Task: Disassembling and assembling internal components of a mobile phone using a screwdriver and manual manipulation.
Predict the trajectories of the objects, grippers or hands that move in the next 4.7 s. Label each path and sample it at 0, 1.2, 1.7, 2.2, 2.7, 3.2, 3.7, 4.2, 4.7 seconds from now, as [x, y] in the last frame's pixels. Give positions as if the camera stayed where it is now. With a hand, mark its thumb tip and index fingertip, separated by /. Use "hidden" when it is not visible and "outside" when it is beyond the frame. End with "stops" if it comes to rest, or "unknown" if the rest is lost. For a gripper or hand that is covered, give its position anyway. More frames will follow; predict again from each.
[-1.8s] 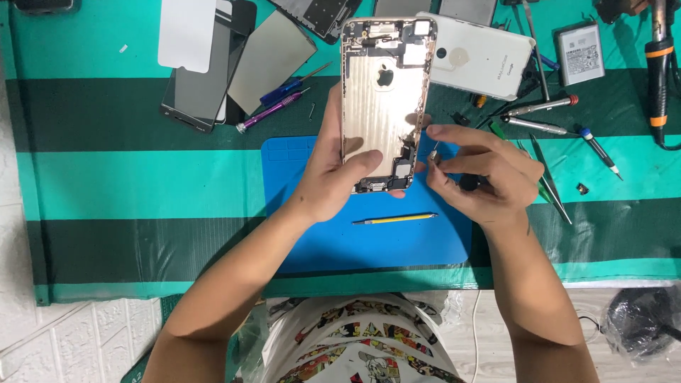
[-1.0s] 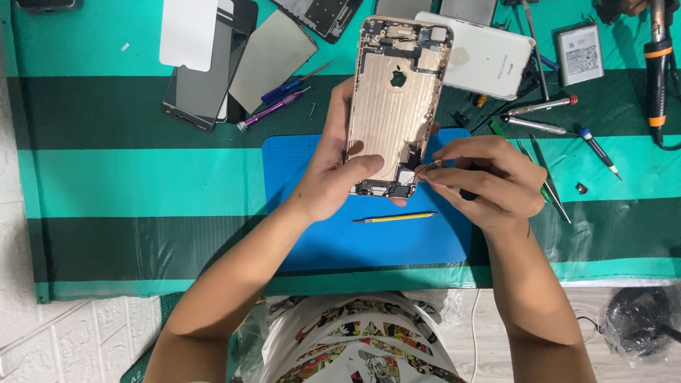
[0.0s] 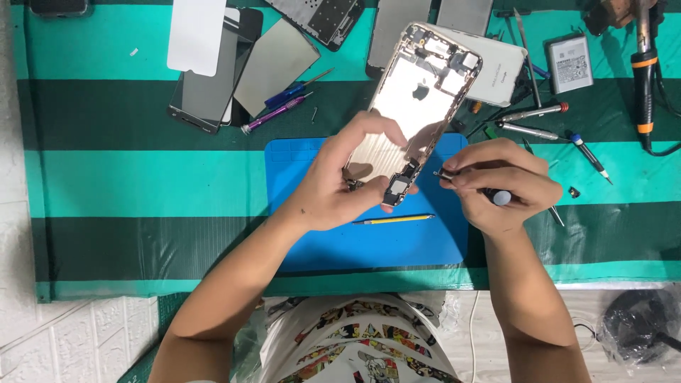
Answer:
gold iPhone rear housing: [413, 113] [397, 100] [402, 102] [403, 110] [451, 117] [473, 75] [513, 32] [500, 31] [523, 43]
black-handled precision screwdriver: [496, 196] [480, 168] [459, 170] [462, 170] [477, 189] [492, 138] [515, 127] [477, 140] [476, 158]
small metal bracket with flex cable: [443, 176] [426, 156] [412, 152] [415, 154] [425, 173] [434, 135] [448, 112] [423, 119] [421, 138]
left hand: [383, 175]/[399, 147] [398, 154]/[401, 147] [405, 155]/[413, 149] [400, 148]/[409, 130] [400, 153]/[411, 107] [403, 116]/[417, 63] [415, 142]/[449, 30] [413, 139]/[447, 26] [418, 164]/[468, 51]
right hand: [457, 182]/[458, 181] [432, 156]/[448, 161] [406, 156]/[412, 150] [423, 148]/[420, 153] [438, 176]/[432, 171] [454, 137]/[441, 125] [466, 124]/[464, 107] [486, 118]/[446, 114] [501, 120]/[446, 119]

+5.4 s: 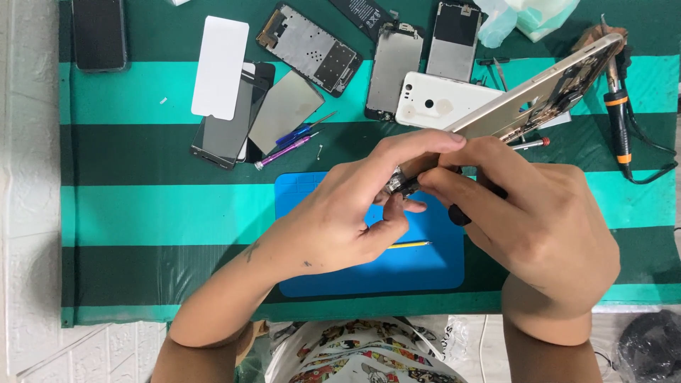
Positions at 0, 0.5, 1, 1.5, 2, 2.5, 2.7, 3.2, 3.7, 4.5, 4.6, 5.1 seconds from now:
gold iPhone rear housing: [502, 115] [507, 119] [511, 121] [515, 124] [518, 127] [519, 128] [521, 127] [520, 128] [521, 145] [479, 93] [471, 81] [462, 69]
black-handled precision screwdriver: [460, 214] [459, 221] [458, 226] [453, 230] [455, 232] [455, 235] [458, 237] [457, 238] [454, 243] [502, 230] [529, 231] [497, 215]
left hand: [410, 215]/[453, 146] [409, 210]/[459, 158] [416, 211]/[455, 161] [410, 211]/[455, 166] [404, 208]/[459, 172] [403, 205]/[458, 174] [411, 210]/[456, 176] [409, 211]/[456, 178] [404, 207]/[456, 189] [376, 188]/[384, 131] [372, 182]/[363, 125] [371, 182]/[351, 124]
right hand: [467, 175]/[433, 173] [457, 177]/[432, 175] [451, 181]/[433, 181] [434, 193]/[427, 174] [444, 187]/[448, 198] [443, 192]/[442, 195] [447, 199]/[435, 187] [442, 195]/[437, 189] [430, 206]/[442, 207] [429, 197]/[474, 196] [450, 193]/[498, 202] [422, 209]/[431, 189]

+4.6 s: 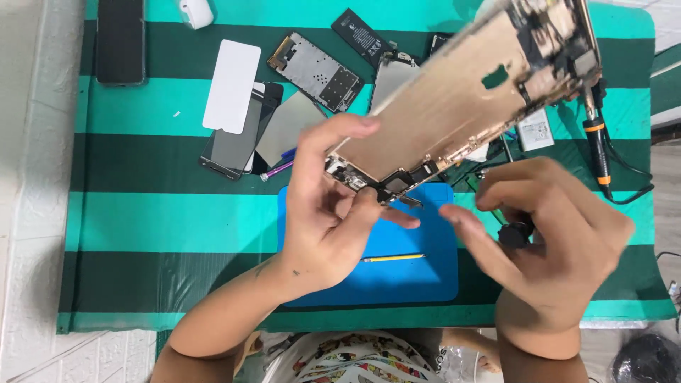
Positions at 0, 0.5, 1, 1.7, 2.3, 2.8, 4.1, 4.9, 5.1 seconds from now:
gold iPhone rear housing: [462, 102] [454, 92] [463, 96] [469, 102] [495, 150] [513, 197] [522, 209] [523, 224] [522, 224]
black-handled precision screwdriver: [514, 234] [487, 221] [497, 226] [491, 241] [480, 257] [478, 265] [485, 290] stops
small metal bracket with flex cable: [411, 201] [413, 198] [429, 199] [426, 204] [420, 215] [424, 226] [418, 233] [423, 240] [423, 240]
left hand: [374, 189]/[369, 137] [373, 190]/[358, 137] [388, 209]/[379, 147] [387, 206]/[378, 151] [378, 210]/[372, 179] [380, 214]/[381, 205] [382, 226]/[378, 216] stops
right hand: [444, 200]/[487, 208] [419, 215]/[428, 198] [427, 197]/[440, 196] [427, 208]/[438, 203] [420, 221]/[431, 213] [425, 228]/[430, 214] [439, 246]/[435, 237] [426, 253]/[437, 235] [426, 252]/[436, 235]

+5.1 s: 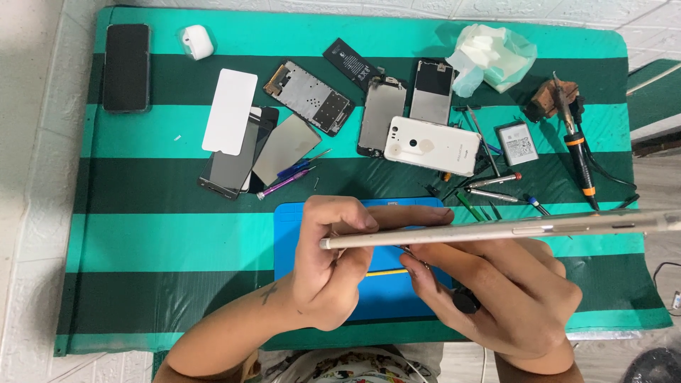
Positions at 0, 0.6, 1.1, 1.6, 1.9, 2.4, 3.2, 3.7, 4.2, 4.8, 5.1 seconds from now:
gold iPhone rear housing: [494, 231] [490, 216] [441, 136] [438, 142] [444, 149] [442, 150] [444, 154] [447, 155] [450, 156] [442, 152] [445, 149]
black-handled precision screwdriver: [466, 301] [462, 297] [473, 254] [483, 215] [487, 210] [481, 217] [498, 235] [492, 235] [489, 239] [493, 234] [501, 238]
small metal bracket with flex cable: [408, 250] [402, 245] [416, 201] [417, 199] [422, 201] [419, 205] [426, 212] [429, 211] [428, 210] [425, 211] [423, 215]
left hand: [364, 236]/[366, 230] [362, 232]/[361, 219] [373, 218]/[355, 175] [398, 221]/[373, 170] [400, 228]/[379, 176] [406, 220]/[380, 176] [415, 218]/[380, 178] [413, 221]/[387, 176] [411, 219]/[387, 177] [410, 217]/[377, 180] [409, 223]/[380, 171]
right hand: [411, 261]/[420, 245] [408, 256]/[414, 247] [422, 207]/[424, 196] [430, 195]/[431, 184] [435, 199]/[439, 185] [433, 198]/[432, 191] [460, 223]/[450, 201] [455, 218]/[450, 199] [471, 207]/[441, 203] [441, 225]/[441, 207] [438, 222]/[444, 218]

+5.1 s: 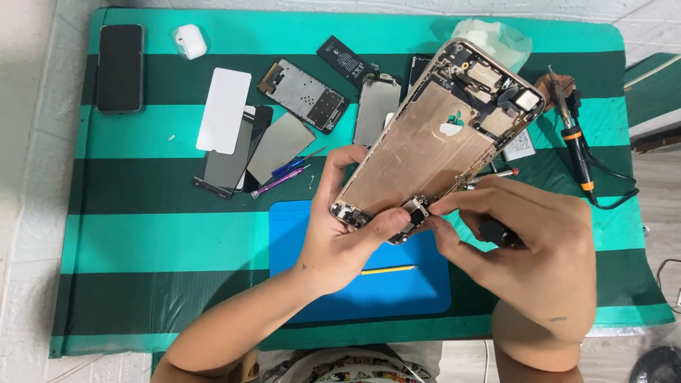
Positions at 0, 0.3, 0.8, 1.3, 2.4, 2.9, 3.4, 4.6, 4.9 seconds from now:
gold iPhone rear housing: [437, 141] [440, 148] [448, 155] [446, 155] [432, 154] [431, 153] [424, 138] [393, 168] [396, 169]
black-handled precision screwdriver: [495, 231] [483, 251] [483, 263] [477, 267] hidden hidden [475, 265] [437, 212] [434, 217]
small metal bracket with flex cable: [416, 209] [406, 215] [401, 214] [406, 215] [386, 275] [387, 272] [403, 221] [386, 208] [384, 215]
left hand: [401, 216]/[373, 165] [399, 230]/[372, 150] [394, 224]/[383, 156] [400, 235]/[395, 160] [389, 250]/[349, 177] [387, 250]/[349, 177] [397, 230]/[367, 149] [368, 239]/[362, 161] [369, 236]/[366, 162]
right hand: [431, 216]/[437, 212] [419, 221]/[424, 216] [434, 230]/[429, 219] [423, 221]/[428, 211] [462, 329]/[426, 297] [448, 315]/[419, 289] [423, 217]/[419, 215] [400, 208]/[393, 204] [399, 214]/[394, 211]

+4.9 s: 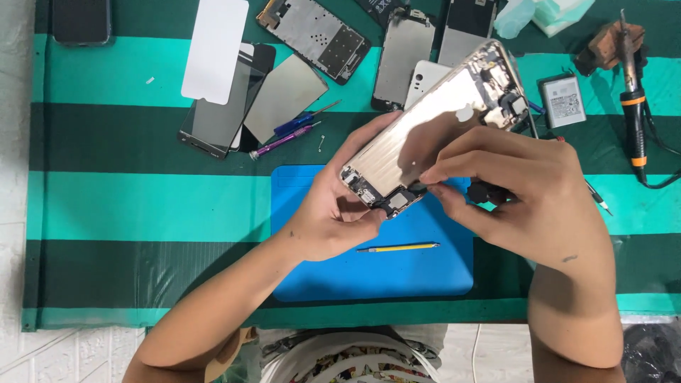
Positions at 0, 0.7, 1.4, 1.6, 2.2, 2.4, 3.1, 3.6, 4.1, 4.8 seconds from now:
gold iPhone rear housing: [434, 130] [449, 147] [455, 150] [455, 151] [460, 152] [464, 154] [466, 158] [463, 156] [464, 157] [467, 170]
black-handled precision screwdriver: [482, 193] [474, 225] [478, 238] [473, 238] [472, 239] [468, 243] [475, 244] [467, 246] [464, 248] [460, 252]
small metal bracket with flex cable: [416, 187] [414, 207] [410, 214] [408, 213] [406, 212] [404, 211] [404, 210] [403, 213] stops
left hand: [394, 212]/[396, 119] [381, 231]/[394, 167] [380, 232]/[396, 175] [379, 232]/[394, 177] [377, 225]/[396, 184] [377, 222]/[395, 190] [373, 224]/[390, 195] [374, 225]/[386, 196] [374, 227]/[386, 198] [377, 212]/[398, 216]
right hand: [435, 187]/[429, 183] [428, 211]/[430, 209] [431, 217]/[432, 218] [427, 216]/[429, 217] [426, 214]/[426, 215] [422, 216]/[424, 217] [427, 213]/[426, 219] [423, 216]/[423, 222] [419, 218]/[420, 224] [420, 215]/[419, 226]

